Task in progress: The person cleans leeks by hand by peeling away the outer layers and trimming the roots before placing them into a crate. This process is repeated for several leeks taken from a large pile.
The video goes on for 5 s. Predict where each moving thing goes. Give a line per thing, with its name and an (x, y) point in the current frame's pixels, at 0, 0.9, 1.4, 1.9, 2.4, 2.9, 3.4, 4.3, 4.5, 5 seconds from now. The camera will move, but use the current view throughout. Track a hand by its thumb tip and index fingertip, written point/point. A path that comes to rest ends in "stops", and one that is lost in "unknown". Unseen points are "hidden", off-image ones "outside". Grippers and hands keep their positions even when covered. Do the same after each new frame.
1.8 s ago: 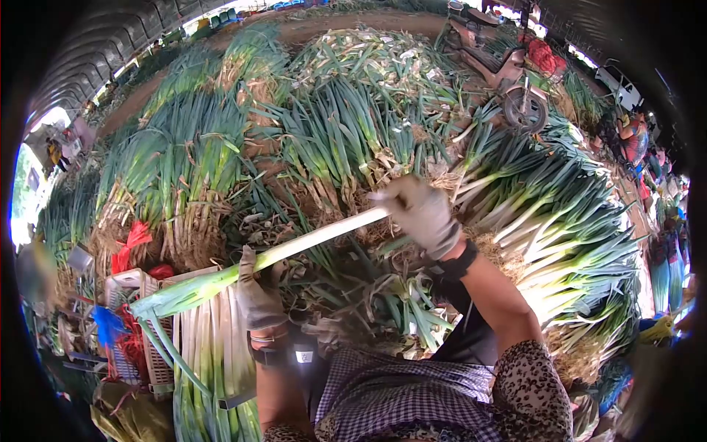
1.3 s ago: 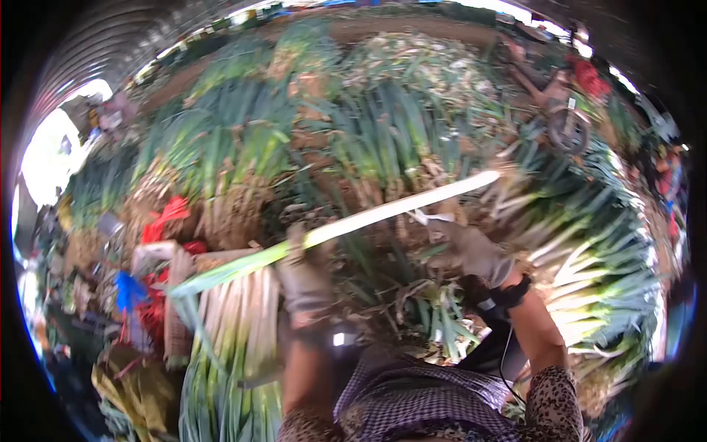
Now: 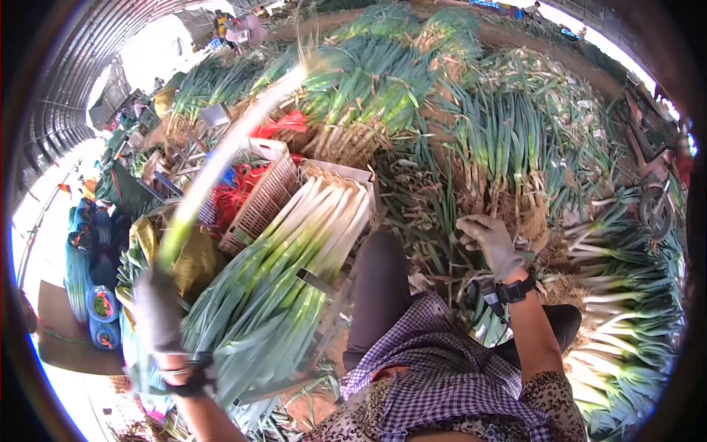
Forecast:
leek with long white stalk: (177, 234) (307, 261) hidden hidden hidden hidden hidden hidden hidden hidden
leek with green leaves: hidden hidden hidden hidden hidden (496, 157) (500, 167) (435, 169) (421, 166) (430, 159)
left hand: (168, 280)/(163, 270) (305, 288)/(299, 272) (307, 291)/(300, 281) (298, 282)/(296, 283) (296, 281)/(293, 276) (314, 219)/(315, 204) (467, 201)/(470, 192) (440, 162)/(444, 167) (419, 149)/(424, 153) (429, 153)/(428, 147)
right hand: (463, 224)/(461, 222) (426, 245)/(422, 246) (427, 243)/(421, 242) (422, 252)/(418, 250) (433, 259)/(430, 257) (450, 233)/(446, 235) (487, 213)/(496, 214) (463, 249)/(470, 241) (442, 199)/(447, 197) (434, 185)/(443, 167)

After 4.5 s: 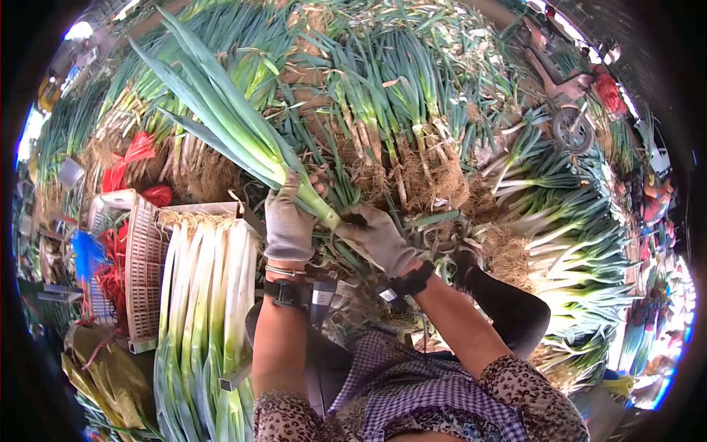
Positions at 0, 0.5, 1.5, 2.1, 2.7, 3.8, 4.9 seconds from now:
leek with green leaves: (300, 192) (310, 176) (295, 178) (265, 200) (258, 193) (246, 199) (259, 186)
left hand: (290, 171)/(299, 169) (308, 180)/(303, 165) (286, 166)/(288, 155) (252, 193)/(266, 154) (254, 172)/(257, 171) (232, 186)/(231, 153) (246, 174)/(248, 167)
right hand: (346, 236)/(351, 225) (328, 219)/(333, 182) (342, 226)/(341, 212) (417, 257)/(421, 252) (335, 238)/(340, 225) (340, 244)/(346, 236) (373, 234)/(378, 219)

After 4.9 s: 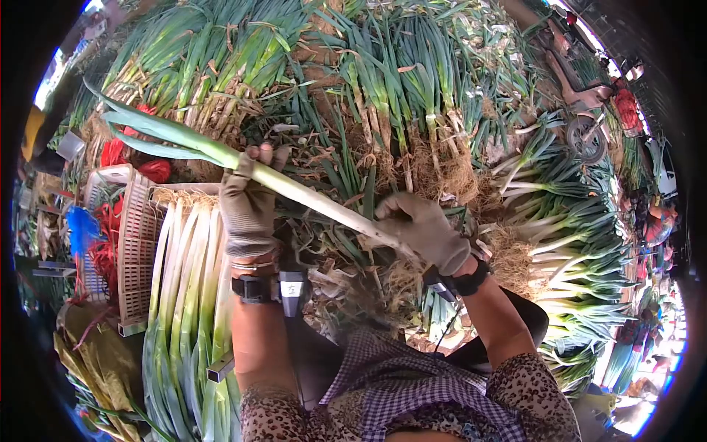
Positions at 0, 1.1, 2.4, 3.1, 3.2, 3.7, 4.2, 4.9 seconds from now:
leek with green leaves: (256, 171) (253, 182) (269, 177) (259, 170) (269, 175) (266, 166) (297, 171) (405, 214)
left hand: (242, 158)/(246, 150) (254, 159)/(242, 153) (263, 158)/(252, 156) (280, 156)/(284, 154) (289, 159)/(293, 156) (284, 156)/(284, 161) (319, 172)/(322, 174) (450, 235)/(448, 226)
right hand: (378, 233)/(384, 215) (357, 267)/(371, 237) (394, 261)/(402, 237) (391, 292)/(391, 266) (368, 249)/(367, 238) (513, 315)/(498, 317) (390, 287)/(394, 247) (479, 239)/(469, 219)

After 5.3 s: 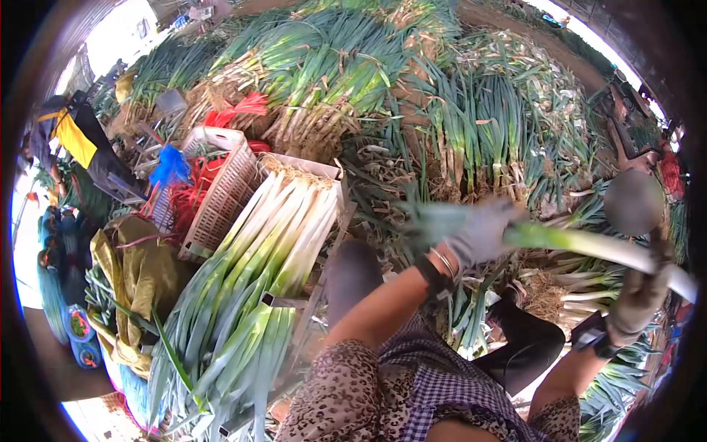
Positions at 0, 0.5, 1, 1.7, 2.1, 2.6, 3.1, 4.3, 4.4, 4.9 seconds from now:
leek with green leaves: (541, 236) (229, 262) (255, 266) hidden hidden hidden hidden hidden hidden hidden
leek with green leaves: hidden hidden hidden hidden (466, 137) (463, 146) (474, 180) (418, 181) (422, 176) (438, 172)
left hand: (520, 247)/(521, 224) (237, 292)/(220, 269) (261, 296)/(248, 283) (265, 295)/(253, 276) (335, 200)/(333, 181) (437, 214)/(438, 206) (444, 219)/(447, 210) (413, 162)/(419, 168) (421, 162)/(430, 167) (431, 160)/(438, 157)
right hand: (645, 263)/(647, 234) (484, 232)/(474, 227) (433, 233)/(427, 235) (309, 218)/(313, 211) (395, 181)/(394, 179) (449, 185)/(459, 183) (448, 235)/(450, 239) (430, 208)/(438, 189) (426, 201)/(436, 183) (432, 186)/(439, 175)

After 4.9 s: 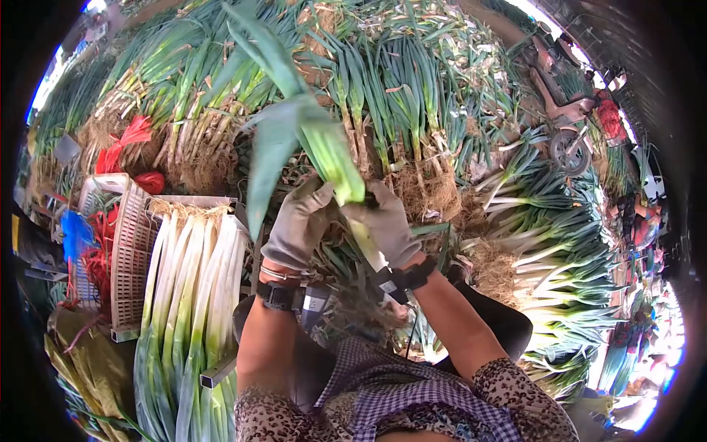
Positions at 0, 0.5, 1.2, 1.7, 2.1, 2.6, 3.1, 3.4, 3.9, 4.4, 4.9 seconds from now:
leek with green leaves: (347, 188) (268, 177) (259, 143) (327, 179) (307, 157) (382, 230) (91, 308) (166, 358) hidden hidden hidden
thick leek with broad leaves: hidden hidden hidden (358, 117) (358, 117) (358, 117) (358, 117) (358, 117) (358, 117) (361, 106) (374, 178)
left hand: (333, 185)/(343, 173) (249, 161)/(259, 161) (316, 184)/(316, 186) (355, 202)/(352, 204) (332, 166)/(330, 169) (382, 233)/(373, 207) (87, 302)/(86, 290) (187, 348)/(176, 352) (289, 252)/(286, 232) (343, 232)/(342, 221) (356, 213)/(359, 211)
right hand: (342, 211)/(349, 190) (392, 276)/(398, 255) (324, 246)/(323, 239) (409, 297)/(409, 288) (460, 275)/(455, 260) (468, 272)/(457, 243) (525, 215)/(518, 216) (403, 232)/(398, 236) (362, 204)/(359, 204) (355, 159)/(364, 162) (374, 269)/(378, 255)

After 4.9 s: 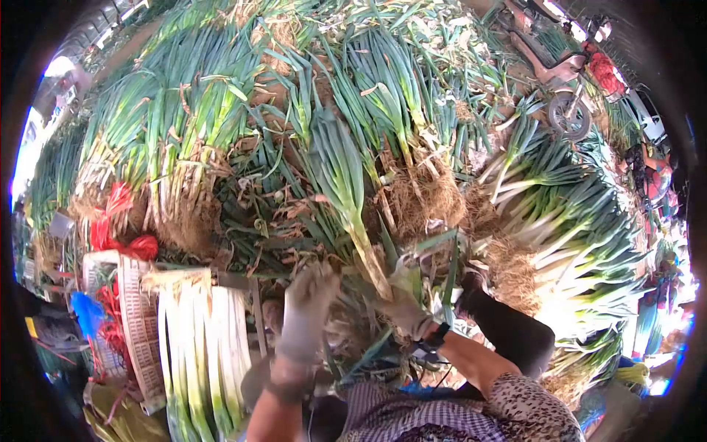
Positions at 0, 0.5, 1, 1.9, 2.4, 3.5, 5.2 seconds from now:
thick leek with broad leaves: (352, 221) (316, 299) (304, 308) (288, 310) (204, 321) (227, 314) (243, 257)
left hand: (332, 281)/(336, 275) (289, 268)/(307, 251) (282, 284)/(301, 270) (273, 271)/(290, 251) (176, 303)/(193, 278) (216, 280)/(212, 268) (249, 239)/(252, 246)
right hand: (376, 310)/(379, 293) (321, 315)/(327, 283) (375, 321)/(373, 303) (302, 312)/(302, 283) (411, 362)/(412, 346) (380, 345)/(374, 321) (476, 382)/(468, 357)

